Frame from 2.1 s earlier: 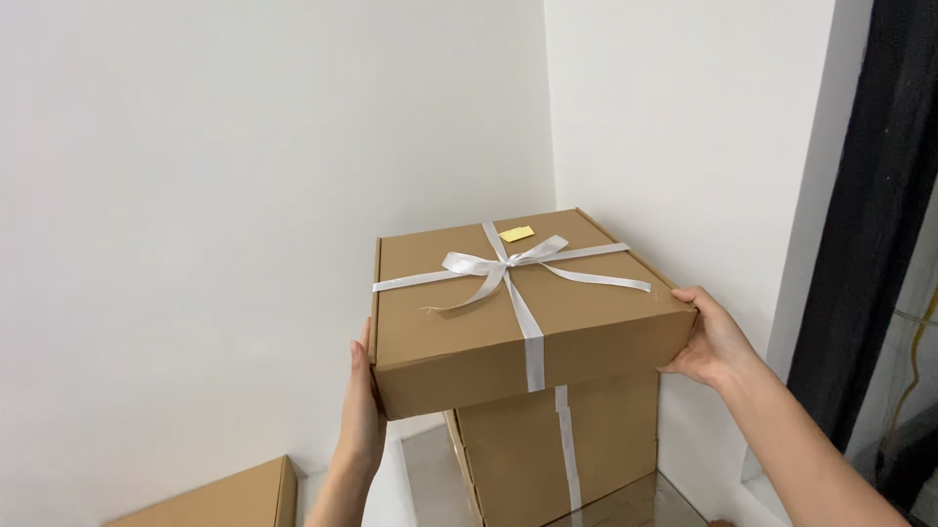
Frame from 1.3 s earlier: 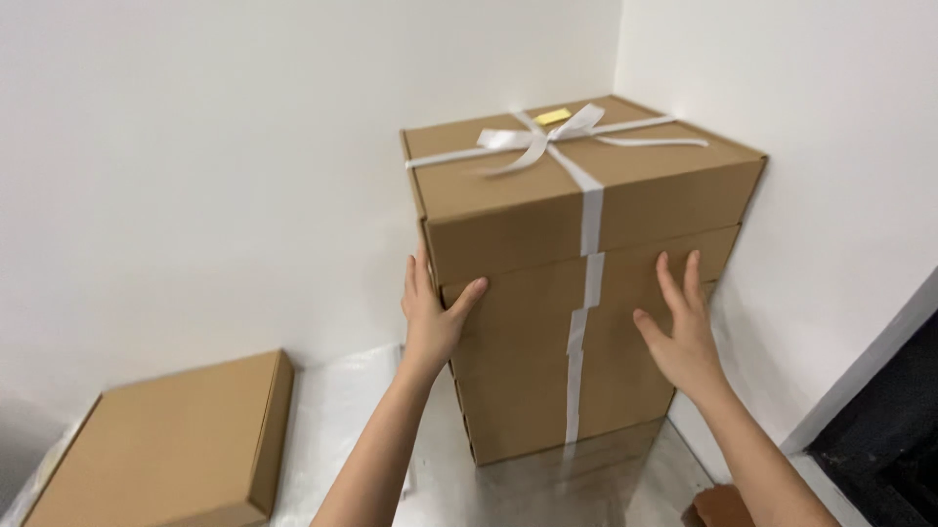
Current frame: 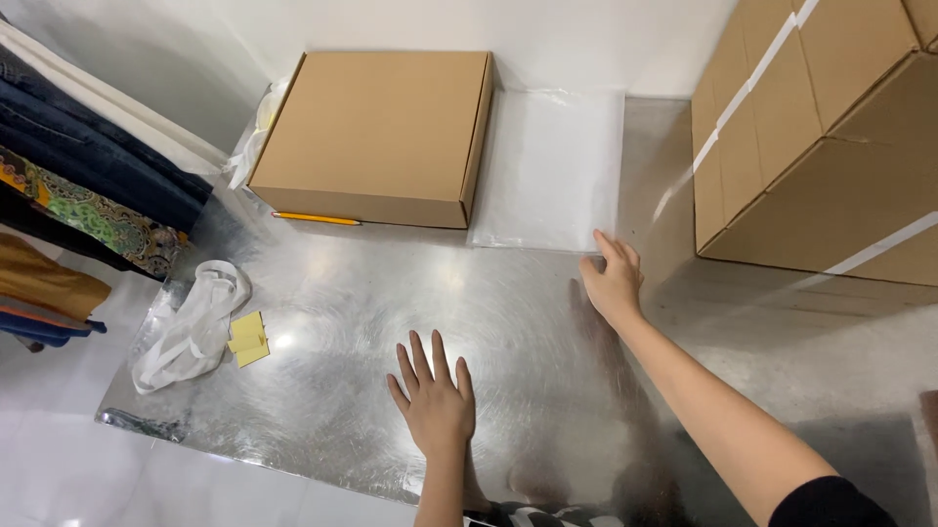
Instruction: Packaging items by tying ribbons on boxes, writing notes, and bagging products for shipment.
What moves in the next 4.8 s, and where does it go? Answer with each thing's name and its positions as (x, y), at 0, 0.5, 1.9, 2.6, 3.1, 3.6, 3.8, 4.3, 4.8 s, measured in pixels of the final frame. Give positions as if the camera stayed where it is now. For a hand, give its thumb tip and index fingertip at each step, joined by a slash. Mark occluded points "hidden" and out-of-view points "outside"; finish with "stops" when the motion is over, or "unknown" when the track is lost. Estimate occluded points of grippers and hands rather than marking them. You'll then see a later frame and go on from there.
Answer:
clear plastic bag: (551, 170) (641, 300) (573, 524) (593, 410) (565, 373) (570, 389) stops
left hand: (461, 362)/(435, 332) (462, 367)/(437, 336) (455, 467)/(466, 415) (471, 454)/(489, 434) (435, 453)/(450, 435) (440, 460)/(441, 423) (438, 460)/(445, 428) (434, 456)/(449, 432) (435, 456)/(448, 435)
right hand: (586, 259)/(594, 234) (739, 384)/(755, 370) outside (688, 324)/(774, 280) (626, 295)/(638, 272) outside outside outside outside

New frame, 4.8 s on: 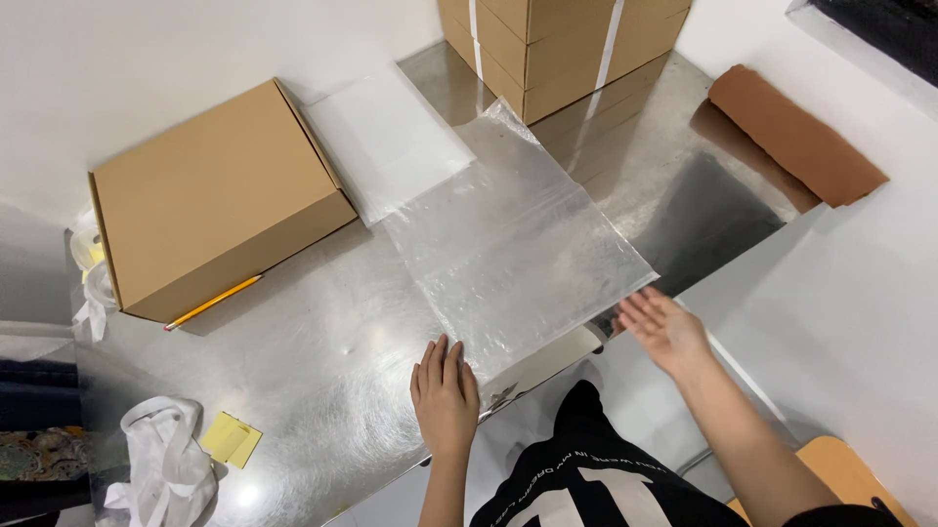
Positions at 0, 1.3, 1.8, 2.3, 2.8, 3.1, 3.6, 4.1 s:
clear plastic bag: (509, 242) (510, 241) (509, 235) (515, 253) (512, 223) (495, 204) (478, 175) (467, 212)
rolled brown cloth: (799, 135) (799, 135) (799, 135) (799, 135) (799, 135) (799, 135) (799, 135) (815, 123)
left hand: (462, 366)/(459, 345) (481, 366)/(467, 347) (532, 335)/(527, 299) (531, 284)/(521, 237) (512, 284)/(506, 230) (494, 263)/(490, 207) (502, 261)/(502, 208) (509, 286)/(500, 248)
right hand: (647, 301)/(640, 293) (642, 270)/(625, 269) (645, 255)/(633, 259) (555, 241)/(545, 238) (438, 140)/(475, 125) (431, 133)/(464, 120) (518, 253)/(504, 221) (798, 160)/(801, 140)

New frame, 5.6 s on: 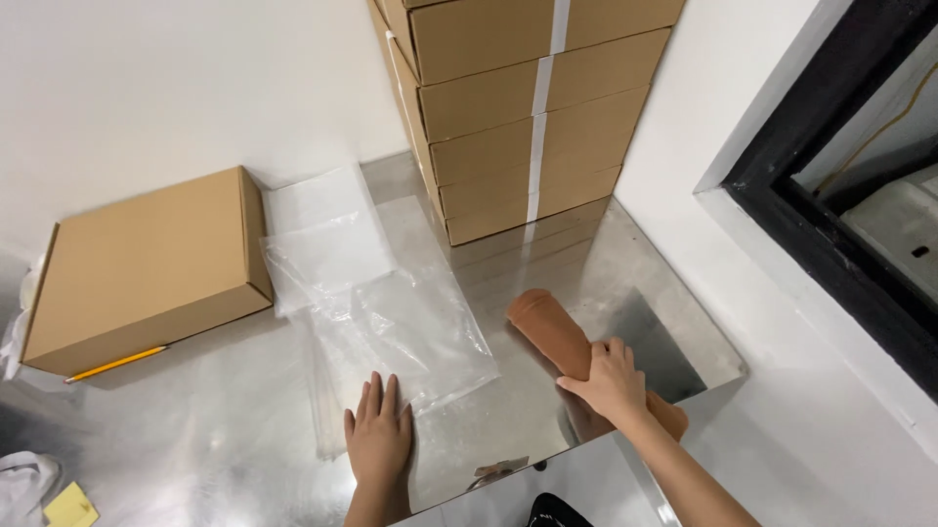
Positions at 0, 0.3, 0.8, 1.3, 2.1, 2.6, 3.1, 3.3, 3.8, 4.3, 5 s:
clear plastic bag: (381, 322) (379, 328) (370, 348) (365, 362) (418, 365) (416, 391) (412, 400) (412, 408) (403, 422) (408, 412) (401, 401)
rolled brown cloth: (594, 362) (577, 380) (427, 506) (356, 437) (394, 407) (402, 393) (399, 406) (397, 409) (386, 422) (393, 399) (383, 315)
left hand: (402, 410)/(391, 378) (362, 436)/(364, 421) (315, 427)/(334, 392) (302, 502)/(317, 451) (295, 466)/(287, 423) outside/(262, 472) (265, 492)/(286, 484) (287, 499)/(283, 502) (290, 492)/(278, 514) (306, 494)/(296, 513) (312, 501)/(306, 512)
right hand: (561, 381)/(591, 351) (564, 382)/(581, 356) (442, 503)/(452, 444) (386, 393)/(379, 412) (408, 389)/(412, 394) (401, 399)/(413, 382) (417, 410)/(420, 409) (406, 419)/(418, 420) (391, 483)/(392, 434) (375, 459)/(385, 417) (367, 364)/(368, 333)

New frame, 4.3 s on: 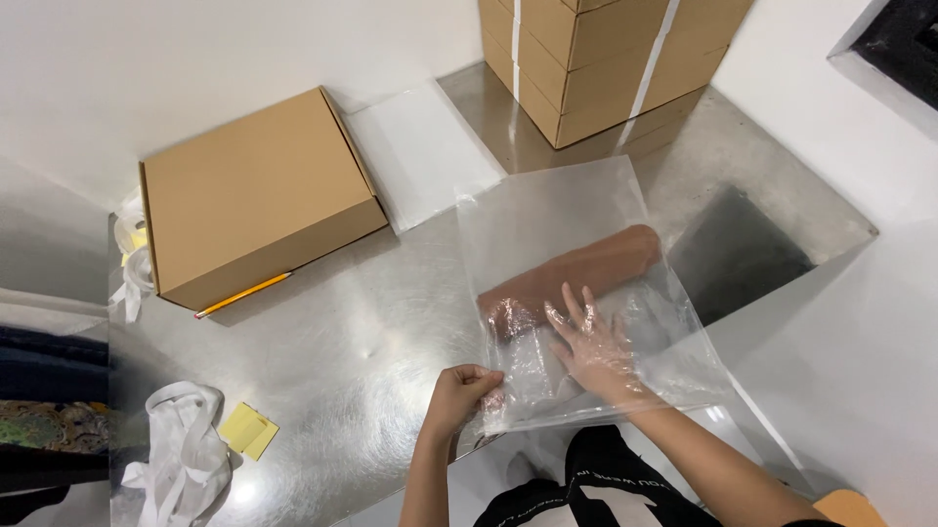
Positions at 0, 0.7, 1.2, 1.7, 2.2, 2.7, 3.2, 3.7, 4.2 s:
clear plastic bag: (579, 293) (567, 285) (560, 274) (566, 276) (561, 292) (572, 309) (567, 289) (559, 259) (558, 256)
rolled brown cloth: (569, 280) (535, 207) (529, 184) (525, 182) (526, 191) stops
left hand: (502, 373)/(498, 388) (509, 378)/(503, 389) (505, 375)/(491, 388) (504, 371)/(499, 384) (498, 365)/(499, 378) (497, 377)/(492, 392) (496, 270)/(479, 253) (518, 247)/(498, 216) (514, 253)/(497, 226)
right hand: (548, 341)/(546, 305) (517, 259)/(509, 231) (548, 228)/(544, 194) (544, 219)/(555, 181) (626, 330)/(635, 295) (745, 363)/(726, 375) (615, 228)/(612, 206) (558, 223)/(552, 193) (579, 231)/(576, 205)

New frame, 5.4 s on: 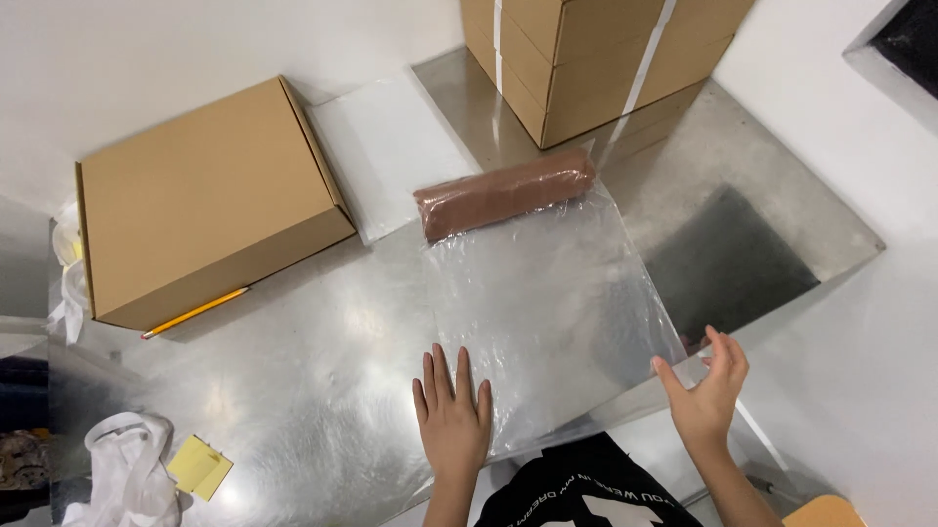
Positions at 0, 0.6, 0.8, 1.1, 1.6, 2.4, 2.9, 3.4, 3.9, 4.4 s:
clear plastic bag: (542, 307) (539, 322) (540, 321) (539, 318) (532, 313) (550, 313) (548, 279) (521, 163) (529, 200) (532, 273)
rolled brown cloth: (504, 195) (504, 195) (504, 195) (504, 195) (504, 195) (504, 195) (509, 188) (518, 195) (504, 175) (514, 231)
left hand: (484, 383)/(463, 349) (494, 431)/(470, 392) (494, 431)/(470, 392) (493, 432)/(471, 393) (492, 433)/(470, 394) (439, 313)/(436, 311) (430, 292)/(431, 306) (376, 130)/(380, 150) (392, 245)/(401, 259) (426, 351)/(427, 363)
right hand: (657, 360)/(705, 331) (548, 446)/(545, 450) (536, 451)/(532, 453) (603, 425)/(596, 422) (673, 397)/(666, 393) (642, 266)/(649, 261) (653, 241)/(650, 244) (636, 88)/(632, 95) (666, 201)/(653, 211) (649, 302)/(643, 313)

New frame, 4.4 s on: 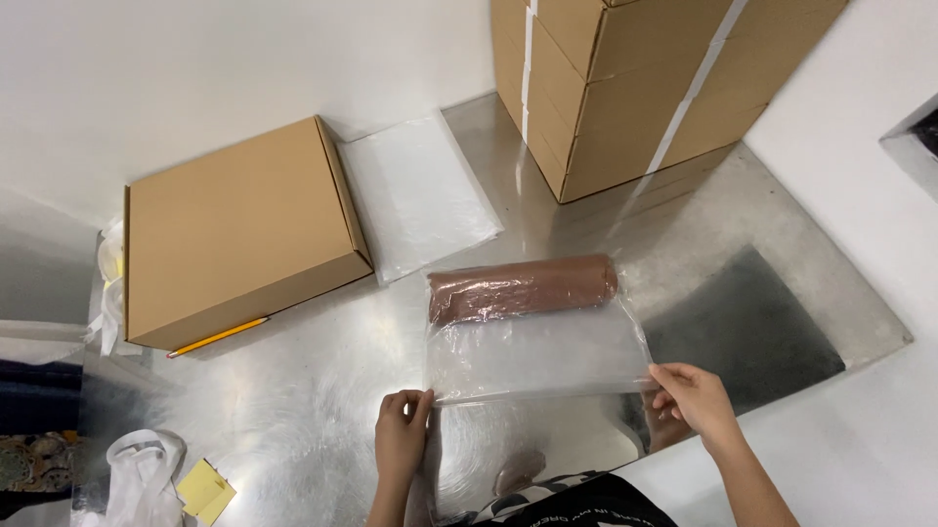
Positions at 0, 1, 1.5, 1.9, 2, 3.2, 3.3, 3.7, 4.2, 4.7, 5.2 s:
clear plastic bag: (535, 334) (530, 353) (522, 349) (535, 342) (543, 336) (545, 282) stops
rolled brown cloth: (522, 288) (523, 306) (515, 305) (532, 304) (546, 299) (640, 262) stops
plain cardboard box: (242, 231) (242, 231) (242, 231) (242, 231) (242, 231) (242, 231) (242, 231) (242, 231) (243, 225) (269, 223) (422, 366)
left hand: (428, 394)/(429, 405) (424, 397)/(423, 410) (420, 397)/(420, 415) (417, 367)/(426, 379) (428, 356)/(436, 368) (358, 441)/(318, 435) (354, 451)/(297, 456) (351, 464)/(290, 466) (349, 461)/(289, 463) (354, 459)/(283, 465) (243, 524)/(268, 478)
right hand: (653, 368)/(647, 377) (611, 299)/(612, 295) (514, 282)/(536, 282) (560, 329)/(556, 301) (573, 325)/(574, 294) (423, 292)/(425, 289) (392, 283)/(398, 288) (358, 240)/(373, 277) (329, 229)/(352, 261) (401, 226)/(403, 238) (567, 361)/(555, 358)

